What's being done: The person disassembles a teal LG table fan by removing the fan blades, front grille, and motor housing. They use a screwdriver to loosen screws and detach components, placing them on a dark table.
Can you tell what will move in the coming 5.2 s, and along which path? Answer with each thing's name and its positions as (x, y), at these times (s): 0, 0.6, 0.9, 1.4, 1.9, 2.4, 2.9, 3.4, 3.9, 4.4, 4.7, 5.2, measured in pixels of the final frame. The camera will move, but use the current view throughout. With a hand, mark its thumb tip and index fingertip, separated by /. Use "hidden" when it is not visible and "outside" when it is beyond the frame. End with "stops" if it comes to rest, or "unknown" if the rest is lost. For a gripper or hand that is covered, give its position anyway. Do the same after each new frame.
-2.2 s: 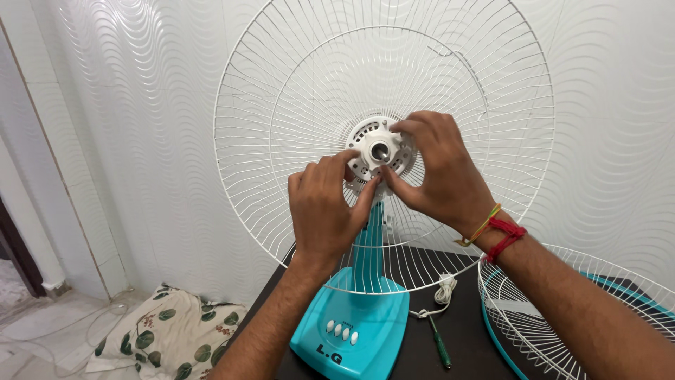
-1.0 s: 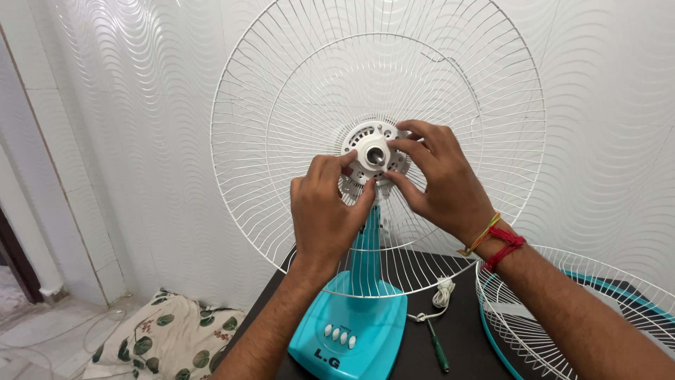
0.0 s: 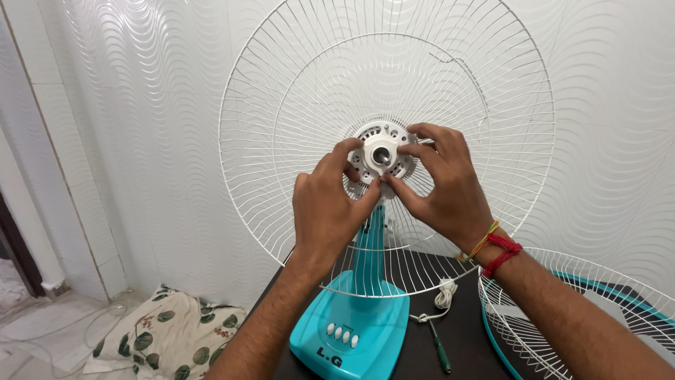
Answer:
left hand: (380, 185)/(359, 149) (378, 183)/(368, 173) (377, 185)/(356, 139) (378, 184)/(365, 172) (379, 182)/(362, 141) (391, 179)/(357, 154) (384, 189)/(366, 168) (266, 155)/(209, 129) (270, 214)/(253, 190) (291, 240)/(257, 209) (312, 253)/(282, 220) (349, 273)/(332, 251)
right hand: (388, 182)/(400, 151) (404, 163)/(405, 151) (395, 168)/(401, 148) (394, 168)/(396, 130) (409, 159)/(410, 136) (408, 163)/(404, 135) (407, 152)/(407, 129) (365, 170)/(390, 138) (400, 179)/(375, 148) (380, 176)/(393, 143) (388, 169)/(389, 132) (399, 176)/(378, 145)

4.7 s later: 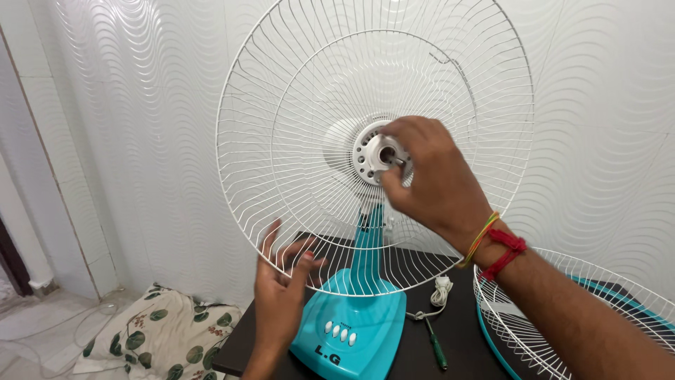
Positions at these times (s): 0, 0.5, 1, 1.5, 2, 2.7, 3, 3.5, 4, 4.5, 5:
left hand: (309, 253)/(278, 221) (346, 274)/(329, 252) (364, 279)/(366, 268) (358, 284)/(363, 273) stops
right hand: (386, 170)/(387, 133) (397, 177)/(375, 145) (375, 175)/(386, 138) (377, 175)/(394, 139) (373, 177)/(398, 140) (376, 173)/(386, 134) (381, 175)/(390, 132) (386, 180)/(381, 140) (384, 181)/(374, 139) (377, 173)/(399, 139) (370, 172)/(396, 139)

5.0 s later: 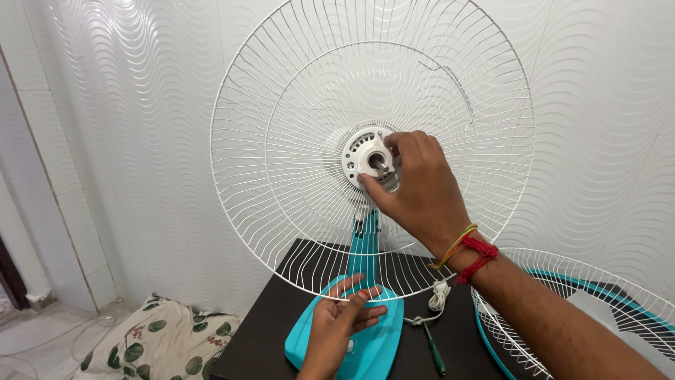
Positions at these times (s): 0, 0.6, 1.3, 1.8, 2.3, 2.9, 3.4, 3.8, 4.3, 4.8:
white plastic lock nut: (376, 159) (378, 163) (376, 164) (377, 162) (376, 161) (376, 166) (371, 164) (404, 165) stops
left hand: (359, 290)/(359, 279) (371, 301)/(372, 319) (367, 188)/(360, 175) (354, 181)/(347, 162) (366, 186)/(365, 181) (364, 184)/(355, 162) (364, 203)/(350, 167) (347, 283)/(341, 258) outside/(328, 331) outside/(319, 322)
right hand: (364, 181)/(389, 148) (404, 161)/(403, 148) (399, 171)/(397, 155) (413, 162)/(406, 145) (413, 162)/(403, 139) (405, 191)/(397, 164) (388, 218)/(387, 171) (415, 266)/(420, 236) (441, 335)/(430, 326) (446, 354)/(439, 342)

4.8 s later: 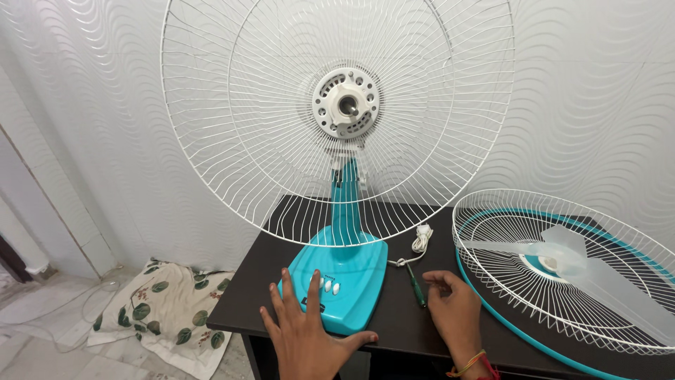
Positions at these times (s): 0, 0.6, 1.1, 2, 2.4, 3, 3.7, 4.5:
white plastic lock nut: (347, 104) (347, 104) (347, 104) (347, 104) (347, 104) (347, 104) (347, 104) (386, 105)
white wire rear fan grille: (346, 102) (346, 102) (346, 102) (346, 102) (346, 102) (373, 99) (381, 100) (381, 100)
left hand: (373, 337)/(313, 269) (371, 335)/(323, 277) (398, 335)/(345, 292) (298, 167)/(281, 101) (302, 85)/(309, 56) (252, 98)/(255, 78) (258, 110)/(184, 64) (366, 156)/(378, 84)
right hand: (434, 286)/(427, 276) (396, 288)/(400, 279) (419, 293)/(412, 285) (332, 334)/(382, 285) (462, 195)/(459, 201) (447, 199)/(455, 183) (449, 129)/(458, 119) (427, 121)/(412, 100)

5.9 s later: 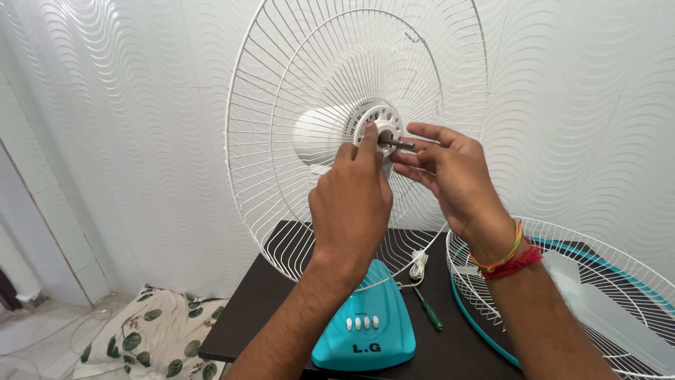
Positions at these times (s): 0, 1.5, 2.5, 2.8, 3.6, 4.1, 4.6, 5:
white plastic lock nut: (383, 138) (385, 144) (438, 145) (505, 180) (557, 319) (544, 334) (543, 326) (543, 326)
left hand: (379, 160)/(367, 126) (383, 155)/(374, 139) (425, 160)/(419, 128) (487, 189)/(476, 158) (530, 312)/(530, 301) (521, 320)/(529, 306) (538, 309)/(538, 298) (473, 204)/(478, 192)
right hand: (418, 149)/(407, 129) (411, 147)/(407, 132) (462, 170)/(461, 135) (510, 208)/(507, 173) (554, 339)/(550, 318) (540, 340)/(537, 320) (552, 323)/(545, 308) (491, 236)/(486, 224)

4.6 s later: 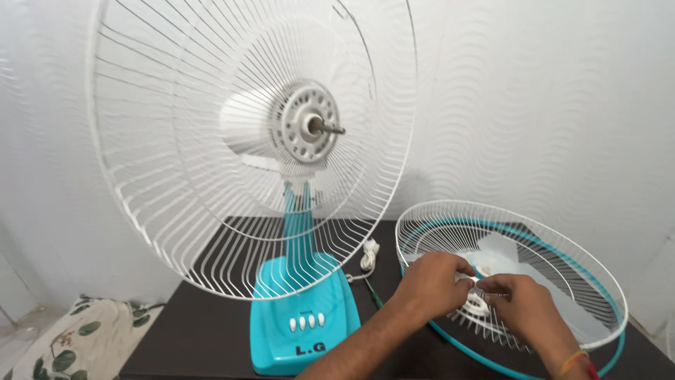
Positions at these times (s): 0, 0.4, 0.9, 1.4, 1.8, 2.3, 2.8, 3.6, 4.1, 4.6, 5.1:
white wire rear fan grille: (310, 125) (310, 125) (310, 125) (310, 125) (314, 129) (395, 123) (477, 167) (493, 249) (485, 254) stops
left hand: (470, 285)/(471, 275) (398, 190)/(403, 178) (330, 191)/(322, 169) (188, 236)/(115, 208) (187, 241)/(178, 208) (291, 231)/(255, 191) (430, 269)/(369, 210) (417, 260)/(397, 277) (413, 263)/(397, 268) (424, 274)/(404, 279) (411, 277)/(398, 272)
right hand: (486, 296)/(481, 283) (422, 219)/(419, 209) (352, 135)/(347, 121) (386, 194)/(410, 181) (394, 199)/(393, 189) (488, 207)/(482, 196) (595, 239)/(585, 232) (640, 288)/(644, 291) (608, 293)/(611, 301) (613, 296)/(624, 296) (612, 290)/(639, 296)

